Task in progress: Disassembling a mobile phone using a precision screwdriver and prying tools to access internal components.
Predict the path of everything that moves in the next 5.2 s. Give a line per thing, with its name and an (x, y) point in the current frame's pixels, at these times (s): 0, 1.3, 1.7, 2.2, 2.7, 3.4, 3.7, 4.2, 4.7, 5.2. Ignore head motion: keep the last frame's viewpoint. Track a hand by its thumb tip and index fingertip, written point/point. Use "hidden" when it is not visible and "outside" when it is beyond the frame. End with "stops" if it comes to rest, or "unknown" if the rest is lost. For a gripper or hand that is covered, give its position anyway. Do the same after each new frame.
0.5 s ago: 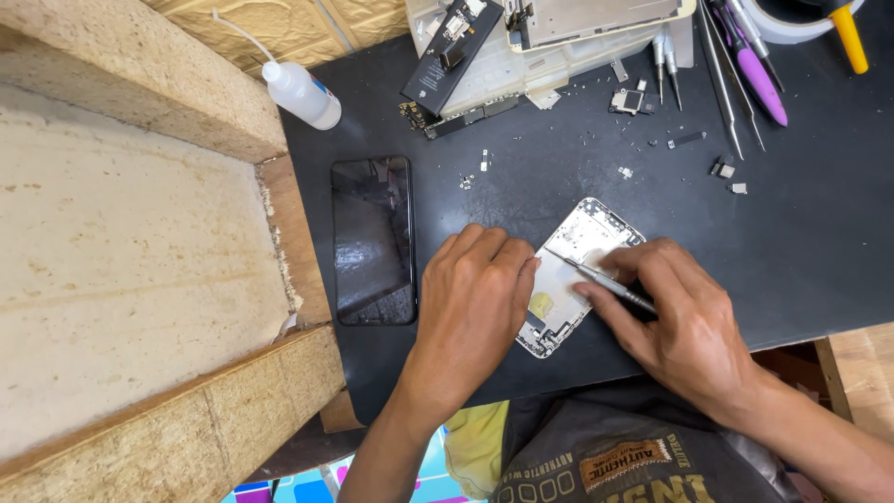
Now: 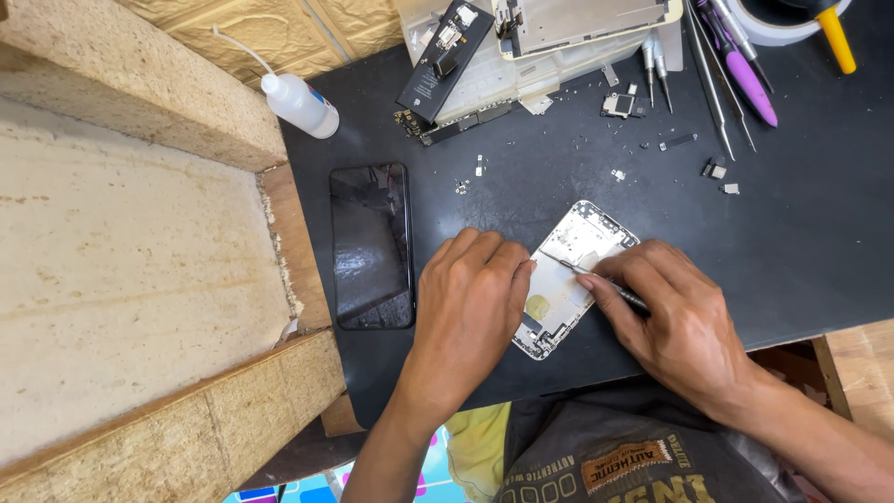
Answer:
silver precision screwdriver: (598, 281) (597, 280) (598, 279) (598, 279) (598, 279) (622, 281) (752, 228) (856, 187) (838, 133) (847, 120)
left hand: (526, 260)/(517, 271) (529, 260)/(519, 271) (529, 260)/(519, 271) (530, 260)/(518, 271) (528, 260)/(518, 274) (530, 263)/(520, 269) (542, 258)/(530, 256) (559, 240)/(561, 240) (566, 230)/(569, 230) (601, 320)/(558, 238)
right hand: (585, 281)/(597, 276) (583, 282)/(599, 277) (583, 281)/(601, 275) (578, 280)/(602, 276) (575, 286)/(603, 275) (591, 284)/(606, 268) (723, 217)/(747, 222) (844, 174)/(853, 180) (851, 142)/(835, 121) (872, 136)/(855, 102)

